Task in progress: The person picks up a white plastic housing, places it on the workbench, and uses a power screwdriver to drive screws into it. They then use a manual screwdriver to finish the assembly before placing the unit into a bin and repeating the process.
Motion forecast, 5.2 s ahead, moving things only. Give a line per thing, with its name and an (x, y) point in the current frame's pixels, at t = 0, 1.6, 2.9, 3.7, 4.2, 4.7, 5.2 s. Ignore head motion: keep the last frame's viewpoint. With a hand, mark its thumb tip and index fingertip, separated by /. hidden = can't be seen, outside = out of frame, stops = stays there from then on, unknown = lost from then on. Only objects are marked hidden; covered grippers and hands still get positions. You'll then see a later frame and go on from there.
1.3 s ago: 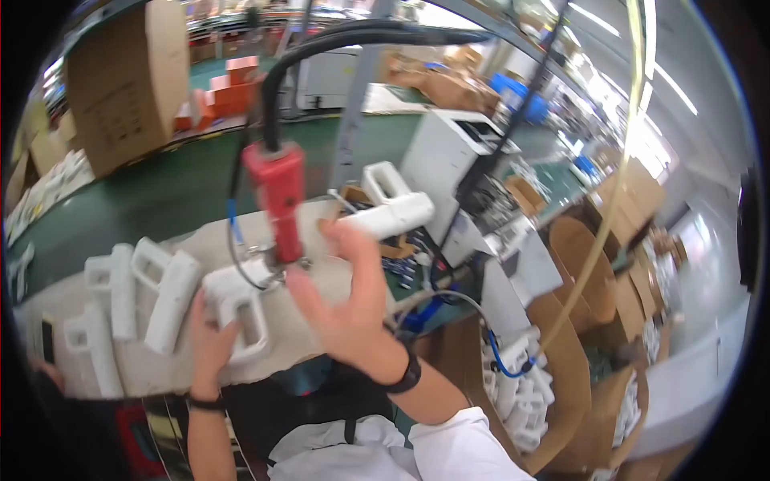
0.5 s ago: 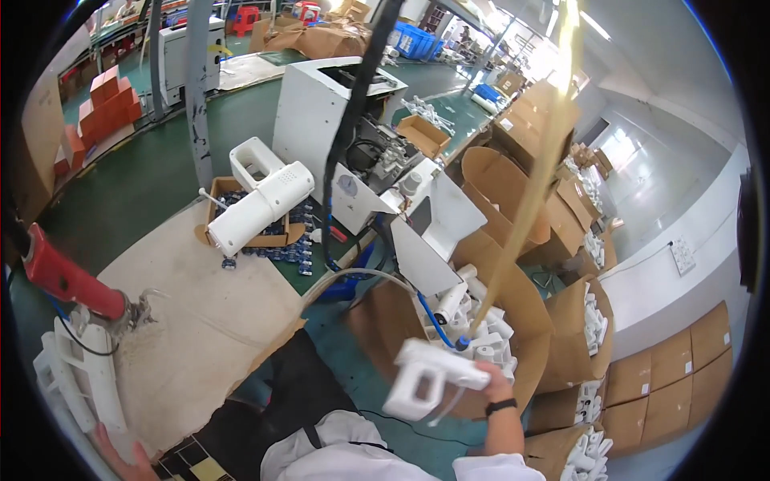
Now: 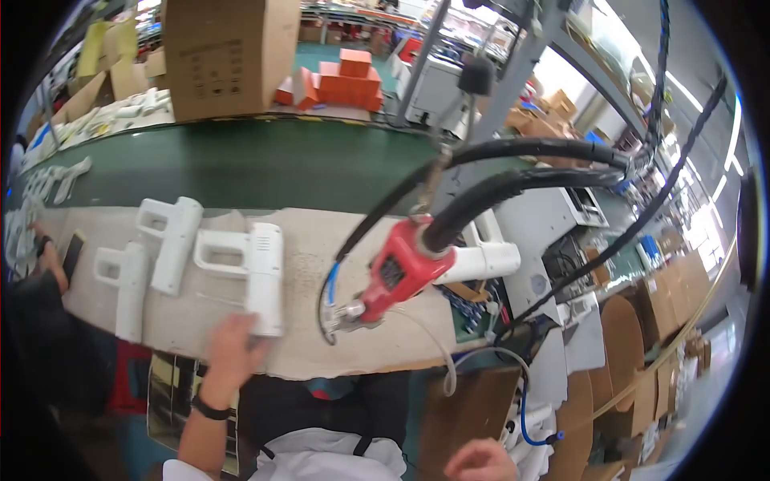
white plastic gun-shaped housing: (257, 272) (285, 309) (283, 311) (287, 309) (284, 308) (313, 315) (315, 315)
red power screwdriver: (401, 267) (417, 223) (436, 218) (413, 233) (392, 245) (408, 215) (364, 211)
left hand: (264, 344)/(253, 318) (335, 303)/(330, 294) (344, 316)/(333, 283) (345, 321)/(324, 292) (332, 324)/(315, 284) (314, 337)/(292, 298) (324, 338)/(299, 295)
right hand: (462, 471)/(450, 463) (362, 214)/(361, 215) (374, 205)/(378, 204) (355, 224)/(362, 220) (349, 243)/(353, 244) (339, 202)/(344, 203) (313, 206)/(315, 209)

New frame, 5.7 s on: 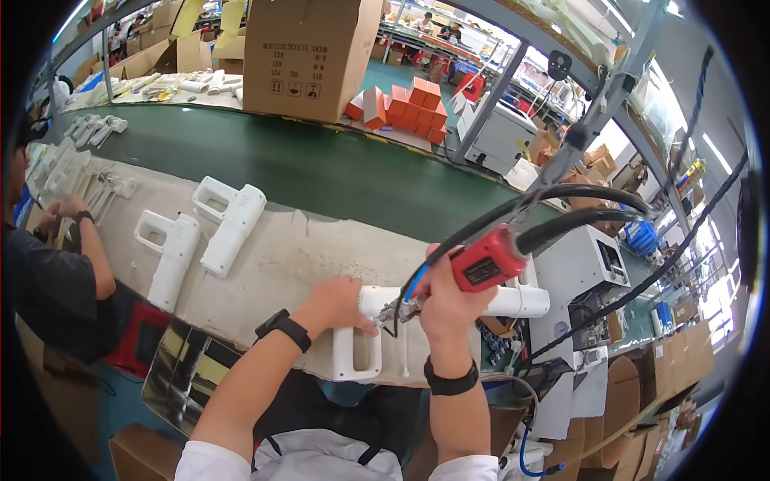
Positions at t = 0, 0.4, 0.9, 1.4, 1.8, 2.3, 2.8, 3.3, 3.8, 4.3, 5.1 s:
white plastic gun-shaped housing: (373, 313) (374, 313) (386, 327) (386, 327) (389, 319) (389, 320) (391, 317) (391, 300) (383, 275) stops
red power screwdriver: (475, 268) (447, 269) (442, 238) (418, 243) (480, 271) (403, 268) (456, 269) (501, 279) (457, 279) (490, 289) (451, 270)
left hand: (371, 330)/(355, 293) (362, 323)/(347, 284) (369, 347)/(350, 295) (371, 347)/(352, 296) (373, 346)/(352, 287) (373, 350)/(356, 289) (371, 346)/(350, 286) (371, 335)/(352, 285) (364, 310)/(345, 265) stops
right hand: (435, 248)/(439, 250) (418, 257)/(423, 254) (404, 224)/(404, 225) (387, 230)/(394, 230) (428, 250)/(436, 247) (367, 259)/(377, 256) (415, 257)/(417, 259) (463, 266)/(466, 267) (435, 272)/(441, 274) (446, 277)/(450, 273) (400, 265)/(401, 265)

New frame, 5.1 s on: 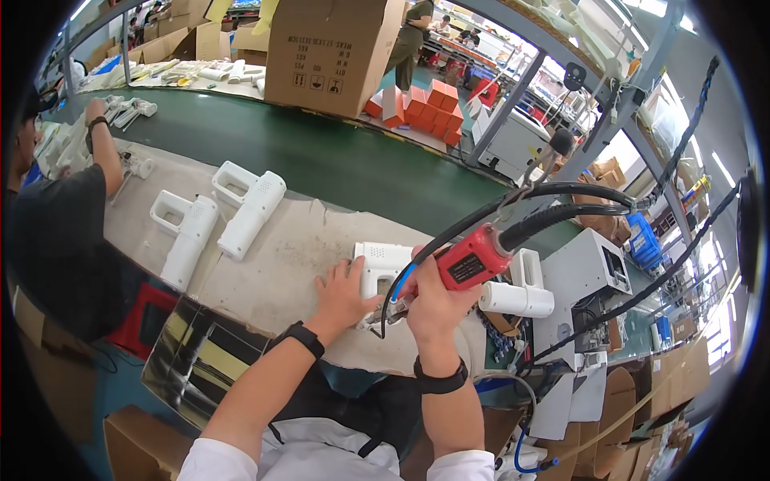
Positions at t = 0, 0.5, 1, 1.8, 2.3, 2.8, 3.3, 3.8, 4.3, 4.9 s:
white plastic gun-shaped housing: (395, 267) (384, 274) (353, 349) outside hidden hidden hidden hidden hidden hidden
white plastic gun-shaped housing: (249, 209) (249, 209) (249, 209) (249, 209) (294, 260) (322, 297) (326, 306) (326, 303) (328, 301) (361, 310)
red power screwdriver: (462, 265) (493, 247) (497, 233) (497, 233) (497, 233) (470, 219) (475, 241) (488, 253) (458, 263) (478, 241)
left hand: (376, 298)/(357, 259) (360, 296)/(343, 256) (296, 355)/(302, 312) (289, 298)/(292, 258) (337, 319)/(357, 289) (382, 325)/(368, 296) (382, 323)/(365, 296) (382, 317)/(368, 290) (380, 318)/(368, 287) (365, 330)/(353, 290)
right hand: (419, 252)/(420, 252) (461, 250)/(470, 235) (403, 386)/(407, 361) outside (460, 480)/(457, 448) (449, 221)/(474, 211) (448, 222)/(448, 227) (457, 231)/(458, 232) (437, 248)/(440, 250) (446, 225)/(451, 224)

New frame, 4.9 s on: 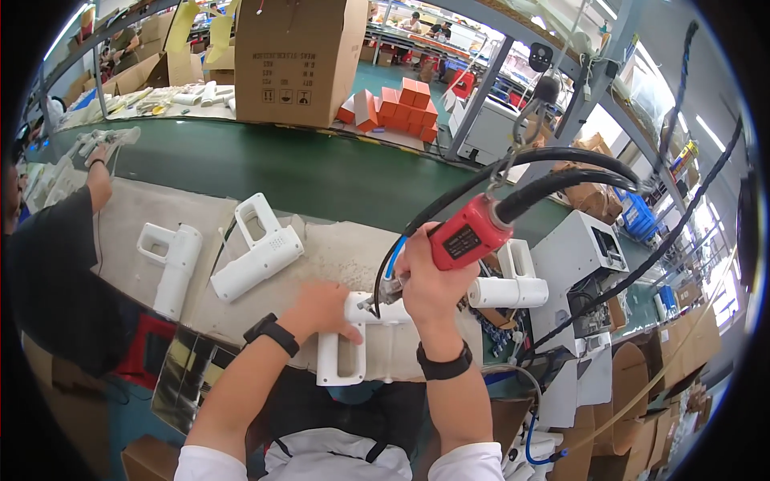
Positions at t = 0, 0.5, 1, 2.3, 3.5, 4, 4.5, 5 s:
white plastic gun-shaped housing: (357, 317) (363, 324) (372, 309) (389, 318) (393, 311) (393, 310) (382, 273) (383, 272)
red power screwdriver: (457, 240) (416, 229) (494, 255) (428, 223) (404, 253) (427, 258) (509, 270) (445, 273)
left hand: (357, 340)/(341, 301) (366, 343)/(346, 297) (370, 327)/(352, 290) (369, 333)/(347, 294) (373, 341)/(351, 285) (373, 339)/(344, 283) (368, 308)/(340, 262) (365, 305)/(342, 262)
right hand: (416, 230)/(421, 229) (384, 224)/(384, 230) (449, 236)/(447, 236) (382, 217)/(383, 221) (366, 248)/(369, 252) (387, 253)/(390, 254) (463, 257)/(463, 252) (417, 266)/(418, 269)

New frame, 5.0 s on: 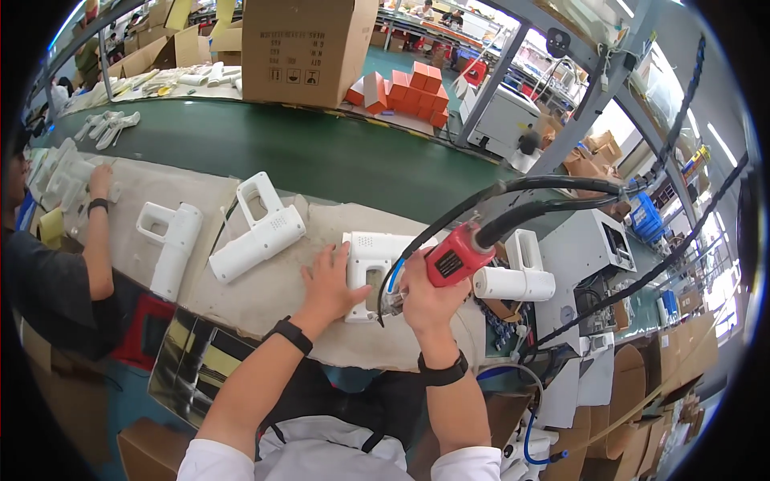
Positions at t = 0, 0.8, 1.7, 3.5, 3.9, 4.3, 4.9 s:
white plastic gun-shaped housing: (385, 259) (381, 257) (361, 383) hidden hidden hidden hidden
white plastic gun-shaped housing: (259, 237) (259, 237) (259, 237) (321, 298) stops
red power screwdriver: (449, 261) (405, 258) (413, 169) (480, 223) (459, 216) (444, 229) (440, 257)
left hand: (366, 291)/(343, 245) (359, 286)/(344, 250) (302, 384)/(307, 341) (369, 317)/(363, 287) (373, 316)/(363, 292) (377, 314)/(367, 287) (369, 321)/(364, 285)
right hand: (420, 251)/(422, 254) (360, 252)/(363, 255) (419, 421)/(429, 390) (452, 215)/(461, 206) (424, 208)/(424, 210) (420, 218)/(420, 220) (407, 249)/(409, 252)

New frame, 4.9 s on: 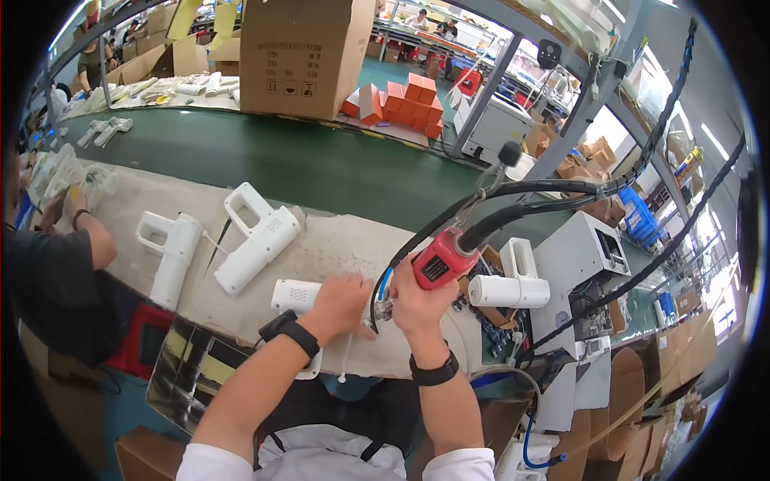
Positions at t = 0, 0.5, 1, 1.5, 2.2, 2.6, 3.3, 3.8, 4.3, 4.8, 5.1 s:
white plastic gun-shaped housing: (320, 308) (349, 316) (359, 312) (349, 316) stops
red power screwdriver: (437, 266) (469, 231) (485, 221) stops
small red-handled manual screwdriver: hidden hidden hidden hidden hidden (557, 379) (374, 371) (372, 369) stops
left hand: (368, 330)/(363, 294) (347, 339)/(334, 298) (343, 350)/(332, 284) (301, 341)/(298, 290) (302, 341)/(294, 294) (309, 348)/(301, 304) (309, 340)/(300, 305) unknown
right hand: (404, 259)/(407, 262) (426, 219)/(426, 220) (443, 261)/(490, 239) (409, 412)/(411, 407) (526, 347)/(528, 346) (553, 384)/(559, 380) (375, 375)/(379, 368) (369, 369)/(373, 363) stops

